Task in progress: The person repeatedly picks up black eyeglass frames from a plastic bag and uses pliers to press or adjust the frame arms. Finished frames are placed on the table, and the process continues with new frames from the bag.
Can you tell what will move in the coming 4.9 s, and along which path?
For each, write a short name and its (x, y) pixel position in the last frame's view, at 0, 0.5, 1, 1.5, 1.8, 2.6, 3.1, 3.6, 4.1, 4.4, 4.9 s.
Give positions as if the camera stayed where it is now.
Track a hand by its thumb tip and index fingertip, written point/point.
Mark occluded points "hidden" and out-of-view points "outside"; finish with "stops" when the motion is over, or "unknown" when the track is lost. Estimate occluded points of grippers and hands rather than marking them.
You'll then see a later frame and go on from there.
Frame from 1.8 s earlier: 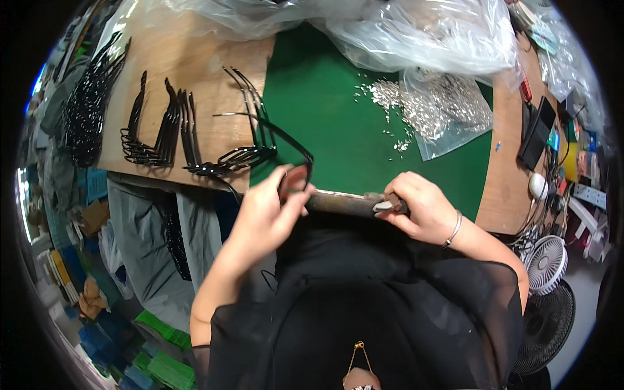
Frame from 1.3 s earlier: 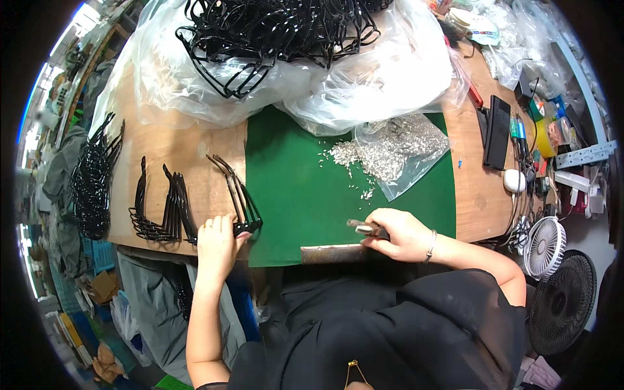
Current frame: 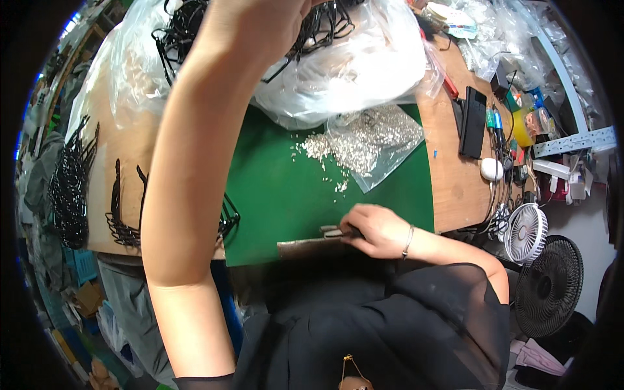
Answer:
metal pliers: (341, 232) (350, 205) (334, 215) (377, 221) (358, 212) (345, 256) (348, 231) (338, 206) (353, 207) (356, 189) (344, 193)
black eyeglass frame: (297, 44) (278, 206) (290, 205) (307, 195) (315, 189) (306, 200) (287, 242) (319, 244) (326, 237) (326, 223) (308, 241)
left hand: outside (298, 276)/(257, 220) (321, 262)/(262, 212) (345, 247)/(295, 207) (342, 251)/(294, 199) (330, 265)/(288, 206) (312, 281)/(270, 233) (329, 266)/(319, 243) (341, 258)/(324, 230) (337, 244)/(322, 217) (319, 262)/(302, 234)
right hand: (349, 240)/(347, 227) (360, 214)/(357, 197) (347, 217)/(346, 210) (346, 239)/(350, 232) (342, 245)/(342, 240) (348, 269)/(353, 252) (355, 235)/(351, 205) (347, 213)/(348, 205) (329, 223)/(333, 219) (334, 206)/(335, 201) (352, 201)/(349, 192)

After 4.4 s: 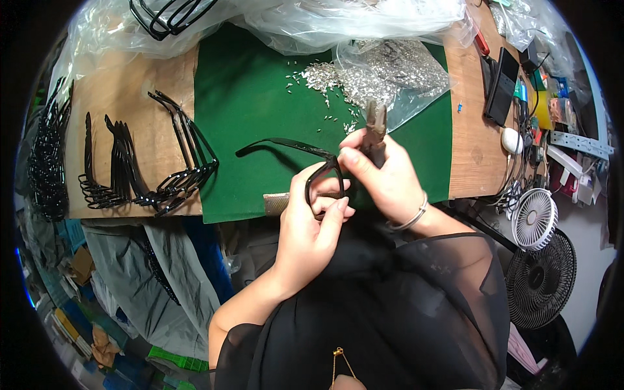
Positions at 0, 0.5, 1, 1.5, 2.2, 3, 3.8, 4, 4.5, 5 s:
metal pliers: (374, 135) (354, 138) (351, 137) (366, 168) (336, 231) (350, 191) (334, 187) (329, 185) (343, 160) (370, 192)
stack of black eyeglass frames: (183, 182) (183, 182) (183, 182) (183, 182) (183, 182) (183, 182) (114, 193) (104, 189) (103, 201) (103, 201)
black eyeglass frame: (331, 174) (305, 195) (315, 193) (322, 196) (302, 246) (246, 189) hidden hidden hidden hidden
left hand: (344, 202)/(327, 166) (319, 223)/(298, 186) (327, 222)/(309, 185) (341, 224)/(315, 185) (315, 279)/(306, 241) (257, 214)/(248, 188) (130, 200)/(131, 176) (97, 188)/(98, 177) (96, 207)/(95, 186) outside
right hand: (344, 153)/(346, 146) (363, 148)/(360, 136) (361, 151)/(362, 138) (328, 185)/(335, 178) (339, 236)/(332, 224) (346, 207)/(347, 189) (334, 201)/(333, 184) (329, 201)/(329, 186) (338, 179)/(341, 163) (363, 195)/(363, 186)

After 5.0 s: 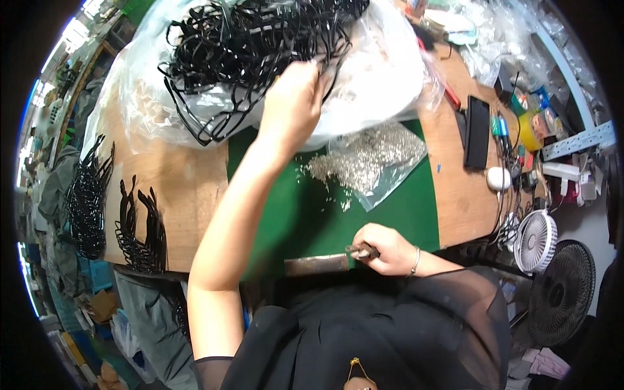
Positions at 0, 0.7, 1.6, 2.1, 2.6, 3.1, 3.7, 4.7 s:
metal pliers: (364, 252) (346, 196) (355, 237) (351, 252) (336, 271) (344, 235) (327, 208) (344, 261)
black eyeglass frame: (317, 68) (276, 221) (289, 217) (281, 222) (287, 222) (264, 235) (290, 265) (295, 280)
left hand: (326, 77)/(316, 76) (300, 262)/(263, 229) (333, 262)/(281, 227) (322, 278)/(270, 225) (318, 278)/(270, 227) (298, 284)/(254, 236) (296, 282)/(295, 266) (311, 303)/(302, 272)
right hand: (359, 254)/(357, 247) (354, 207)/(353, 196) (330, 251)/(334, 246) (338, 281)/(337, 262) (336, 285)/(347, 270) (342, 251)/(351, 234) (331, 217)/(334, 208) (331, 277)/(328, 258)

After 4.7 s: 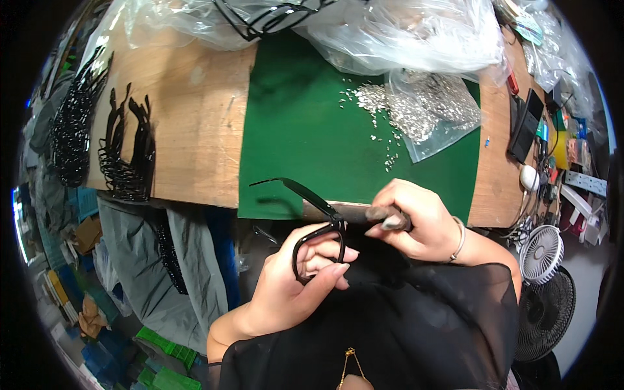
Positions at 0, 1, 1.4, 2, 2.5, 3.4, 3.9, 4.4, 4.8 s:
metal pliers: (392, 218) (394, 162) (400, 155) (397, 177) (370, 238) (363, 197) (371, 211) (288, 175) (375, 192)
black eyeglass frame: (330, 234) (336, 211) (352, 210) (366, 211) (341, 247) (242, 157) (223, 177) stops
black eyeglass frame: hidden hidden hidden hidden hidden (278, 15) (278, 11) (300, 19) (422, 44)
left hand: (341, 266)/(336, 223) (340, 234)/(336, 205) (356, 238)/(349, 203) (370, 243)/(361, 206) (345, 283)/(351, 247) (247, 174)/(250, 153) (286, 19)/(290, 9) (344, 8)/(330, 15) (363, 1)/(363, 5)
right hand: (370, 235)/(372, 210) (399, 175)/(403, 166) (394, 173)/(402, 166) (368, 204)/(372, 196) (370, 253)/(371, 233) (370, 213)/(373, 197) (374, 216)/(372, 205) (317, 179)/(301, 152) (383, 200)/(387, 165)

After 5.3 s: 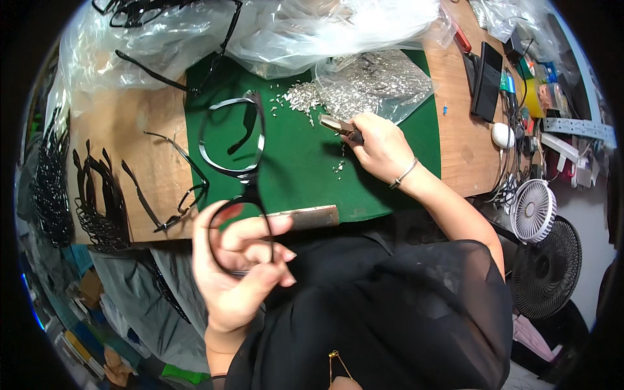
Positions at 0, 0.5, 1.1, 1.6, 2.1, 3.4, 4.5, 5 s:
metal pliers: (346, 130) (381, 194) (362, 183) (337, 240) (331, 234) (345, 179) (327, 247) (342, 210)
black eyeglass frame: (250, 185) (292, 158) (305, 151) (280, 168) (282, 170) (309, 218) (299, 267) (249, 226)
left hand: (274, 255)/(228, 193) (337, 234)/(265, 173) (340, 229)/(276, 167) (321, 254)/(249, 178) (314, 250)/(256, 177) (330, 243)/(307, 208) (307, 284)/(307, 260) (257, 247)/(253, 223)
right hand: (347, 138)/(353, 130) (345, 206)/(351, 201) (338, 223)/(335, 216) (339, 263)/(347, 241) (343, 254)/(354, 230) (315, 204)/(320, 195) (332, 252)/(330, 234) (336, 227)/(339, 207)

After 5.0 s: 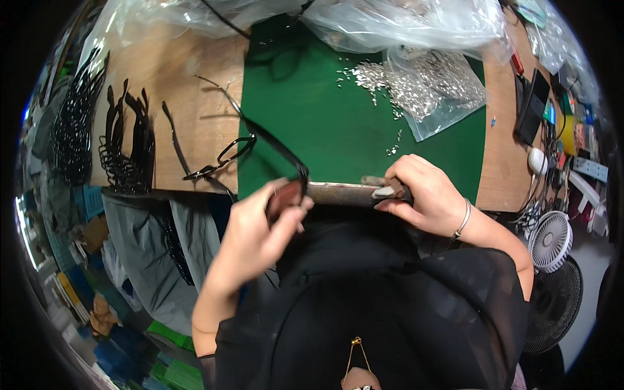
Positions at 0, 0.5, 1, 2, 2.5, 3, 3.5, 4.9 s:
metal pliers: (392, 191) (382, 189) (399, 187) (388, 142) (444, 182) (417, 170) (420, 193) (401, 176)
black eyeglass frame: (293, 189) (223, 163) (209, 176) stops
black eyeglass frame: (279, 31) (279, 31) (352, 43) (340, 148) (368, 128) (366, 129) (352, 129) (362, 133)
left hand: (301, 211)/(300, 186) (246, 156)/(232, 132) (310, 48)/(312, 50) (360, 223)/(308, 151) (395, 207)/(354, 135) (391, 207)/(345, 132) (378, 219)/(325, 132) (383, 219)/(340, 135)
right hand: (382, 207)/(390, 187) (375, 206)/(382, 188) (400, 199)/(404, 186) (399, 155)/(401, 143) (407, 194)/(410, 191) (392, 197)/(390, 193) (407, 219)/(407, 200) (385, 202)/(382, 197)

